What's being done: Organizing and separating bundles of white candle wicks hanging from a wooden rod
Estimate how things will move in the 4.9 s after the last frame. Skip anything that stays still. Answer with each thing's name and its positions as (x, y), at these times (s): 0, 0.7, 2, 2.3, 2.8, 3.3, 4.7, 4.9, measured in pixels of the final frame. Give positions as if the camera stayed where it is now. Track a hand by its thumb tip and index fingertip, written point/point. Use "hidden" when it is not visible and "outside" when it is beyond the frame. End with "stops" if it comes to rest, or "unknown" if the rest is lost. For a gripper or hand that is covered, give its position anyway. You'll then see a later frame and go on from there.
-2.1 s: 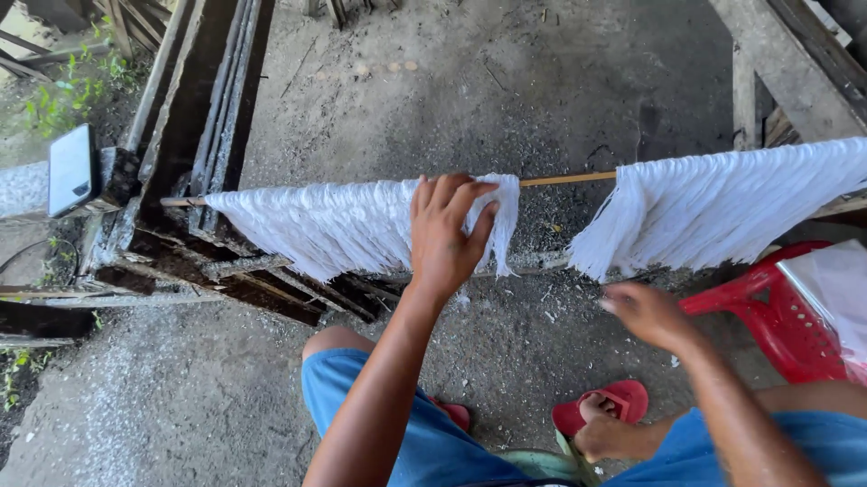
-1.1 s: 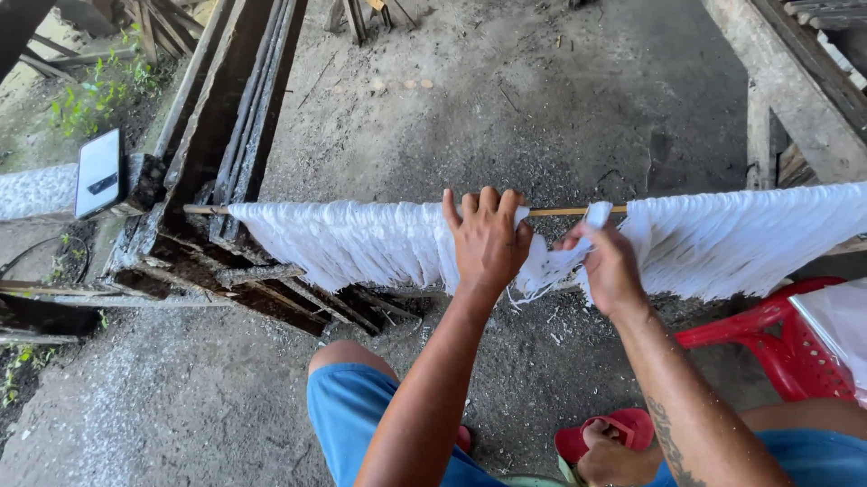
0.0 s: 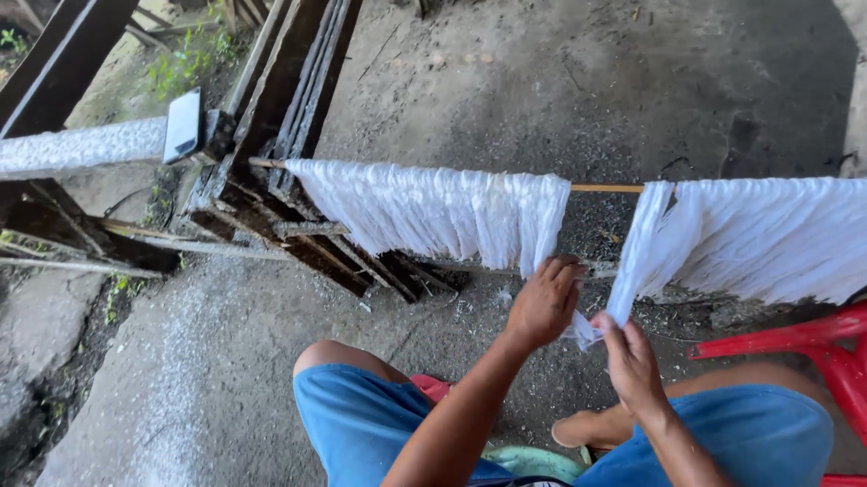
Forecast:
small bundle of white candle wicks: (633, 264) (656, 255) (638, 254) (654, 258) (644, 262) (655, 259) (648, 261) (641, 273)
left hand: (581, 281)/(584, 269) (630, 292)/(629, 289) (586, 303)/(586, 312) (565, 285)/(574, 293) (584, 284)/(577, 266) (621, 325)/(620, 316) (582, 329)/(590, 335) (586, 362)/(595, 370)
right hand: (606, 321)/(592, 325) (629, 300)/(619, 299) (641, 290)/(622, 295) (631, 308)/(614, 311) (626, 314)/(616, 320) (630, 319)/(625, 315) (632, 302)/(624, 314) (616, 315)/(600, 335)

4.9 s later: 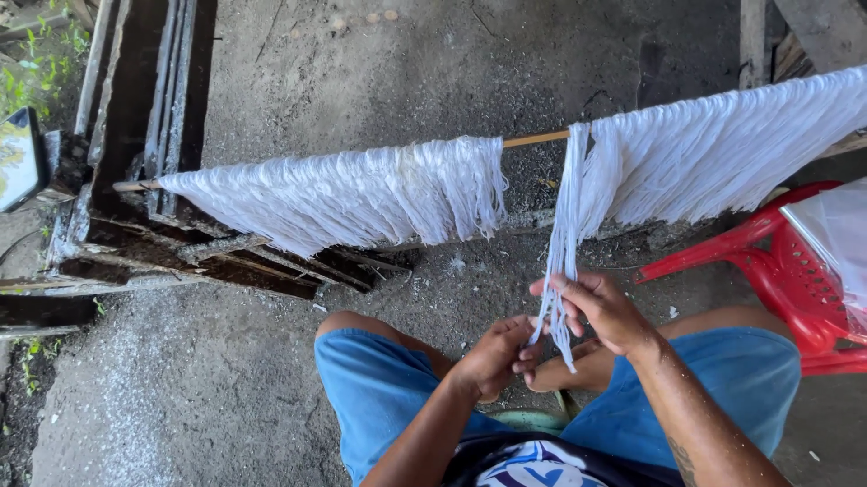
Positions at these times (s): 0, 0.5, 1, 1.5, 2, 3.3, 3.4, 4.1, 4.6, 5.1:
small bundle of white candle wicks: (565, 237) (558, 222) (552, 214) (558, 211) (556, 226) (553, 216) (551, 217) (558, 219) (563, 211) (568, 211)
left hand: (536, 325)/(546, 331) (565, 256)/(564, 247) (552, 254)/(551, 250) (552, 263)/(548, 273) (559, 287)/(554, 289) (543, 285)/(536, 294) (538, 283)/(532, 290) (550, 294)/(541, 295) (528, 290)/(529, 283) (530, 284)/(532, 287)
right hand: (555, 273)/(544, 296) (552, 311)/(544, 293) (567, 281)/(549, 258) (582, 250)/(587, 256) (558, 272)/(560, 275) (546, 272)/(546, 273) (549, 272)/(548, 273) (547, 263)/(544, 262) (578, 251)/(562, 245) (553, 260)/(550, 257)

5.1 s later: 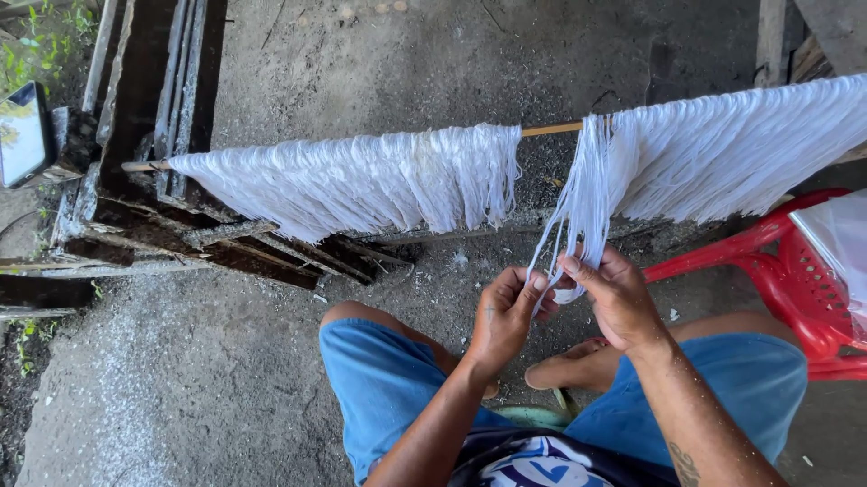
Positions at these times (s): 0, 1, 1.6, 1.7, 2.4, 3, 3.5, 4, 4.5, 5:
small bundle of white candle wicks: (585, 210) (581, 215) (576, 213) (582, 212) (584, 203) (607, 207) (587, 203) (582, 194) (601, 197) (608, 194)
left hand: (544, 281)/(545, 284) (557, 289)/(553, 284) (565, 296)/(558, 302) (560, 293)/(553, 298) (554, 241)/(554, 242) (527, 224)/(541, 237) (554, 239)/(551, 246) (572, 233)/(568, 236) (516, 218)/(516, 220) (527, 212)/(544, 220)
right hand: (567, 259)/(564, 255) (570, 269)/(573, 258) (568, 269)/(566, 263) (579, 257)/(577, 252) (555, 246)/(561, 242) (611, 252)/(620, 241) (582, 233)/(570, 227) (564, 225)/(562, 227) (587, 223)/(590, 219) (609, 218)/(609, 220)

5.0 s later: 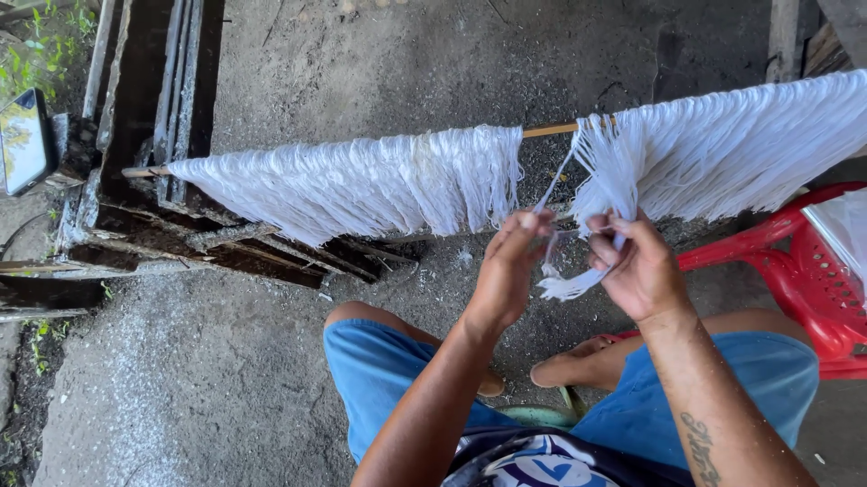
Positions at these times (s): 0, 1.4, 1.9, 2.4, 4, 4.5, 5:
black smartphone: (26, 142) (26, 142) (25, 139) (121, 201) (83, 226) (5, 152) (25, 125)
left hand: (529, 216)/(547, 224) (25, 174)/outside (66, 147)/(21, 177) (145, 257)/(126, 218) (162, 255)/(14, 253) (71, 175)/outside (51, 134)/outside

